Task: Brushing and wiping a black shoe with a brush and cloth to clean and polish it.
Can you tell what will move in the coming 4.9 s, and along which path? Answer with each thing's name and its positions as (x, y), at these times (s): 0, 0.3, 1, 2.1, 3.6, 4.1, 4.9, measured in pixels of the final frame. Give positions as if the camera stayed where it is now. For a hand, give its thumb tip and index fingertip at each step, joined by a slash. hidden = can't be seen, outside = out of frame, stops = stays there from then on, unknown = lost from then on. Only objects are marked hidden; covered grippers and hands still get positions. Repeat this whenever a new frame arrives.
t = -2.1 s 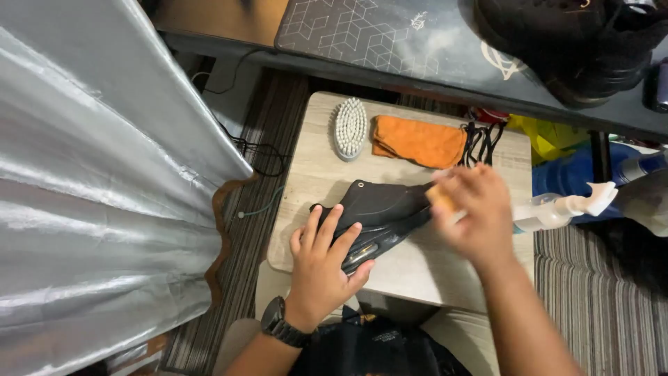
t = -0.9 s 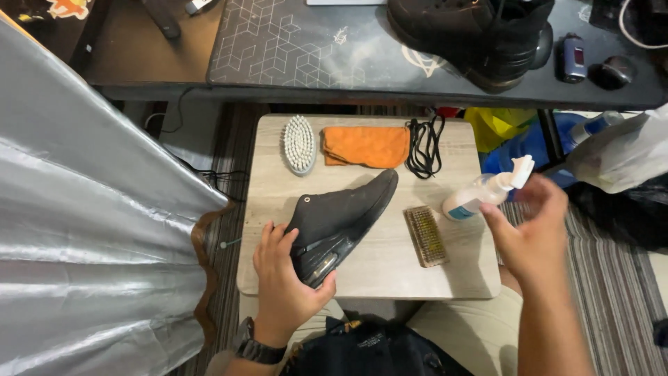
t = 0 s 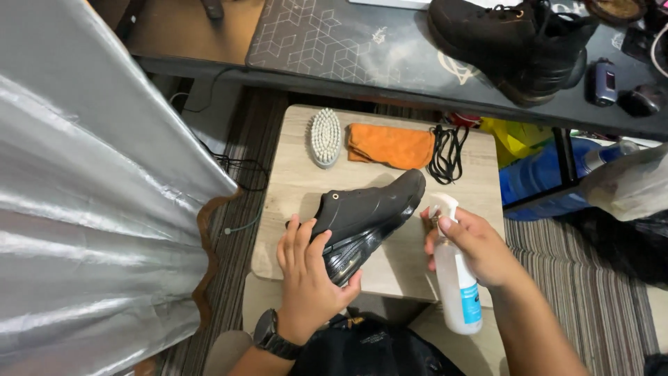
black shoe without laces: (364, 221) (364, 221) (369, 225) (361, 227) (354, 224) (350, 221) (348, 221)
wooden shoe brush: (443, 240) (443, 240) (443, 240) (439, 215) (427, 188) (408, 195) (409, 186)
white spray bottle: (456, 274) (452, 276) (506, 214) (517, 213) stops
left hand: (357, 268)/(329, 235) (357, 269)/(327, 235) (360, 271)/(334, 241) (346, 277)/(320, 238) (344, 274)/(314, 233) stops
right hand: (442, 221)/(425, 220) (435, 223)/(417, 224) (522, 204)/(544, 179) (436, 242)/(448, 202) (418, 204)/(424, 172) (400, 213)/(404, 176) (405, 194)/(420, 164)

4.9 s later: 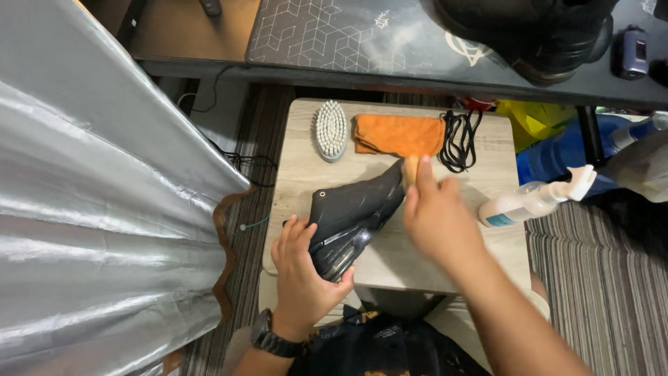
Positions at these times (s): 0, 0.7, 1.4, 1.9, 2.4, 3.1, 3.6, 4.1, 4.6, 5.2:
black shoe without laces: (353, 216) (372, 209) (373, 212) (373, 209) (373, 215) (371, 217) (373, 206) (375, 215) (376, 204) (372, 209)
wooden shoe brush: (414, 178) (414, 176) (408, 185) (408, 203) (400, 136) (404, 154) (398, 236) (396, 129) (402, 240) (402, 155)
left hand: (349, 266)/(314, 229) (389, 278)/(347, 235) (396, 281)/(357, 230) (394, 282)/(351, 228) (394, 279)/(352, 230) (396, 281)/(353, 230) (381, 260)/(351, 229) (397, 279)/(351, 228) (387, 259)/(353, 227) (398, 277)/(352, 226)
right hand: (411, 186)/(426, 154) (400, 185)/(424, 146) (388, 199)/(413, 155) (391, 222)/(413, 179) (389, 142)/(402, 114) (389, 164)/(411, 130) (381, 259)/(408, 214) (393, 130)/(402, 111) (390, 261)/(413, 217) (392, 166)/(412, 135)

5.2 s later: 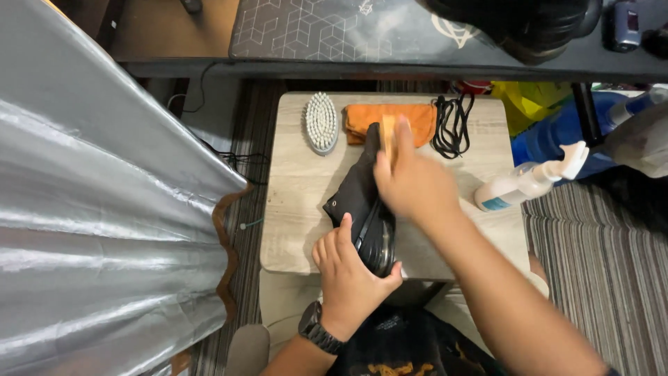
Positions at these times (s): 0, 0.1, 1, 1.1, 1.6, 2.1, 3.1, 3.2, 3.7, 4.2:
black shoe without laces: (365, 198) (366, 194) (369, 191) (371, 190) (365, 200) (345, 205) (344, 208) (342, 198) (338, 199) (354, 203)
wooden shoe brush: (392, 142) (395, 192) (399, 202) (399, 235) (418, 125) (420, 176) (401, 186) (357, 226) (360, 218) (434, 176)
left hand: (395, 265)/(346, 217) (394, 268)/(344, 215) (406, 266)/(346, 213) (380, 253)/(347, 213) (373, 275)/(337, 209) (310, 260)/(312, 195) (328, 255)/(311, 196) (324, 255)/(311, 195) (326, 255)/(311, 196) (333, 252)/(319, 194)
right hand: (382, 154)/(402, 122) (386, 207)/(407, 170) (383, 220)/(412, 184) (383, 259)/(413, 213) (406, 147)/(437, 97) (447, 188)/(407, 151) (378, 203)/(381, 159) (339, 252)/(338, 204) (339, 244)/(339, 201) (414, 191)/(424, 154)

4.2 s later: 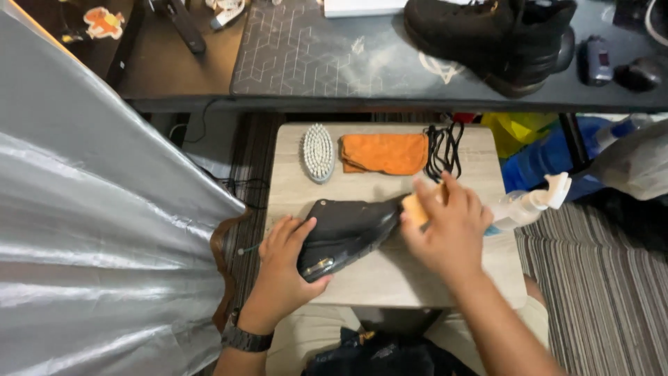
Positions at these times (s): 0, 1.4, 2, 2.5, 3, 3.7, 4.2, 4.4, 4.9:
wooden shoe brush: (426, 204) (360, 237) (366, 240) (364, 248) (368, 243) (369, 236) (356, 255) (396, 219) (361, 245)
right hand: (407, 218)/(415, 182) (335, 262)/(342, 220) (336, 266)/(342, 226) (337, 275)/(339, 239) (345, 269)/(344, 231) (352, 258)/(350, 220) (328, 284)/(331, 246) (374, 233)/(383, 201) (337, 271)/(338, 231)

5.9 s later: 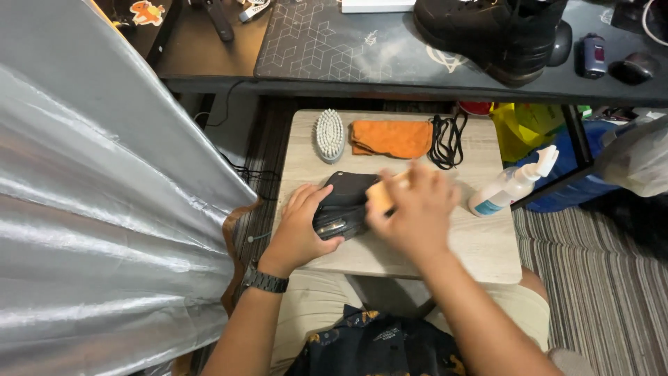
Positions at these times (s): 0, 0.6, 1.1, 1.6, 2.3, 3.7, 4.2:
wooden shoe brush: (392, 190) (374, 207) (425, 174) (426, 172) (411, 179) (359, 212) (368, 209)
right hand: (372, 201)/(383, 174) (355, 225)/(354, 191) (408, 185)/(417, 154) (411, 181)/(418, 152) (391, 191)/(401, 163) (337, 239)/(338, 200) (346, 231)/(348, 196)

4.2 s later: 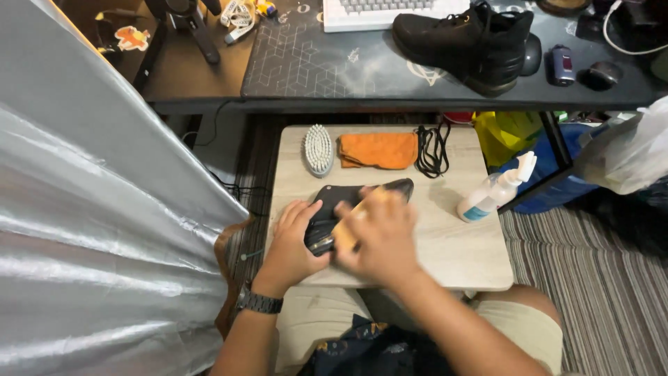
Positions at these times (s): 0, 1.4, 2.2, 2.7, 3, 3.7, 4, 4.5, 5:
wooden shoe brush: (359, 218) (370, 209) (413, 171) (401, 181) (368, 210) (348, 225) (396, 185) (372, 208) (351, 226)
right hand: (339, 241)/(338, 207) (355, 227)/(351, 193) (398, 176)/(401, 156) (386, 192)/(386, 163) (352, 231)/(351, 196) (331, 257)/(328, 220) (381, 198)/(386, 168) (358, 227)/(355, 190) (333, 258)/(328, 221)

